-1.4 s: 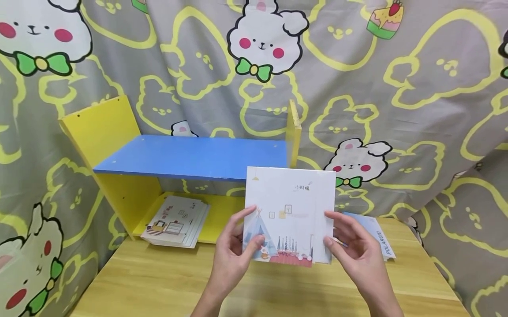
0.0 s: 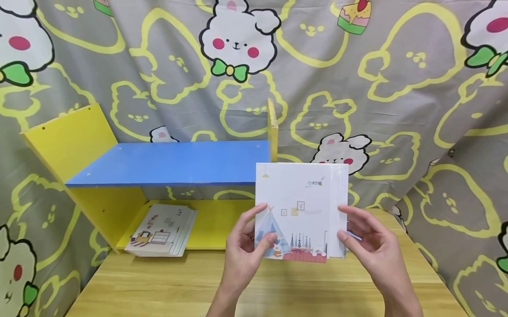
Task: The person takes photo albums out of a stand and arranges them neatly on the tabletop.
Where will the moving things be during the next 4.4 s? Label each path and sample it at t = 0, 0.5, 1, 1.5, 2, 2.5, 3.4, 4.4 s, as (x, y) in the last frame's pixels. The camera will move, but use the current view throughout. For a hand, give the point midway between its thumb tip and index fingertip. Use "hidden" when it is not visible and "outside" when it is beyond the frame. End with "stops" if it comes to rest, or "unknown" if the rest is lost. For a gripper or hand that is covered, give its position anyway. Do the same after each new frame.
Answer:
stack of white photo albums with blue tent cover: (301, 211) (308, 211) (313, 210) (323, 209) (335, 207) (338, 208) (349, 213) (356, 220)
left hand: (270, 221) (278, 220) (282, 220) (292, 218) (305, 216) (309, 216) (319, 220) (331, 230)
right hand: (341, 223) (349, 223) (352, 221) (364, 220) (375, 219) (379, 220) (389, 222) (395, 227)

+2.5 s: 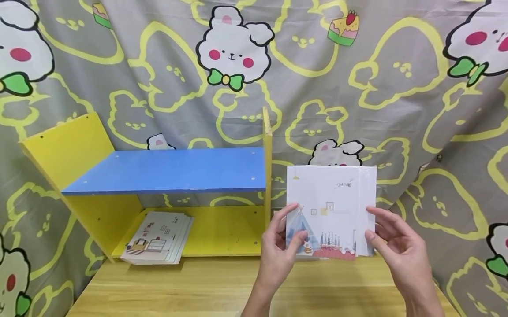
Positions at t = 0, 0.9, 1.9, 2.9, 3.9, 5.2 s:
stack of white photo albums with blue tent cover: (331, 211) (341, 216) (349, 223) (357, 231) (361, 240) (358, 252)
left hand: (303, 220) (313, 224) (325, 233) (336, 242) (340, 250) (339, 259)
right hand: (370, 223) (380, 225) (387, 230) (393, 236) (394, 242) (384, 256)

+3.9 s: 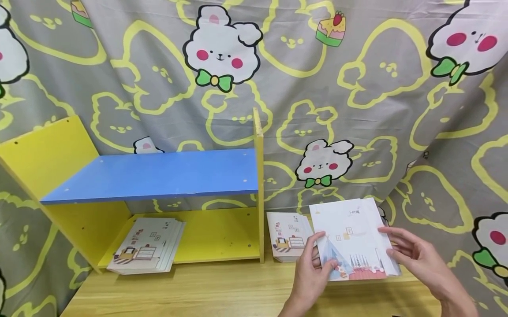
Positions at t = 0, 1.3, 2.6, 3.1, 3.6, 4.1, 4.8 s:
stack of white photo albums with blue tent cover: (354, 239) (351, 251) (366, 266) (370, 273) (372, 276) (373, 279) (372, 283)
left hand: (334, 249) (333, 259) (350, 274) (354, 281) (357, 284) (361, 287) (360, 291)
right hand: (385, 239) (376, 254) (393, 267) (400, 275) (401, 279) (402, 282) (401, 287)

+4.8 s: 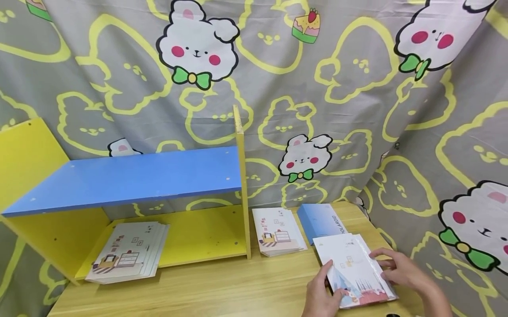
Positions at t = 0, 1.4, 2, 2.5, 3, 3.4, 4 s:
stack of white photo albums with blue tent cover: (353, 269) (356, 275) (356, 277) (356, 279) (358, 281) (358, 283) (362, 286)
left hand: (342, 278) (343, 283) (343, 284) (343, 285) (341, 286) (334, 284) (319, 275)
right hand: (379, 270) (381, 277) (381, 279) (379, 276) (373, 269) (363, 258) (350, 242)

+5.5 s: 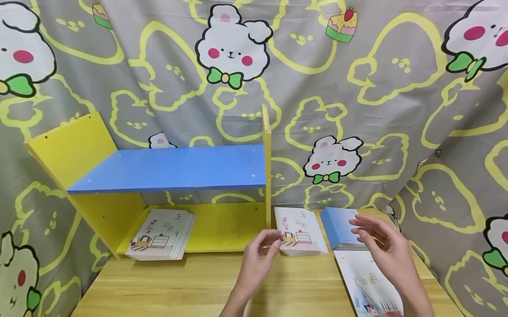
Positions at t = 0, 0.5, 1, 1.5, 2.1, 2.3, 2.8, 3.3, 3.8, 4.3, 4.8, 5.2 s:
left hand: (283, 240) (272, 235) (258, 232) (241, 232) (212, 227) (202, 226) (182, 223) (172, 224) (160, 226) (148, 228) (137, 232) (132, 236)
right hand: (359, 226) (346, 225) (334, 221) (321, 220) (304, 221) (300, 221) (288, 220) (273, 222) (255, 226) (243, 232) (229, 237) (220, 241)

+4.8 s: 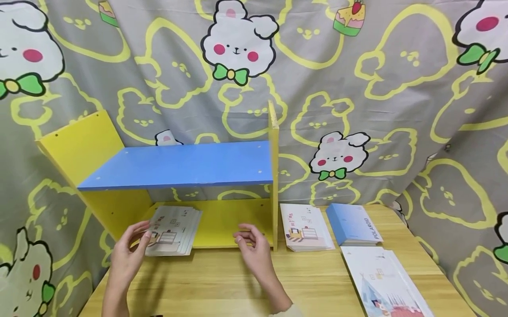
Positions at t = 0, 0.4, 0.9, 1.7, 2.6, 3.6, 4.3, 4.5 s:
left hand: (146, 228) (141, 232) (136, 238) (135, 244) (141, 244) (142, 239) (143, 241) (145, 243)
right hand: (236, 234) (227, 237) (219, 243) (207, 251) (192, 251) (185, 249) stops

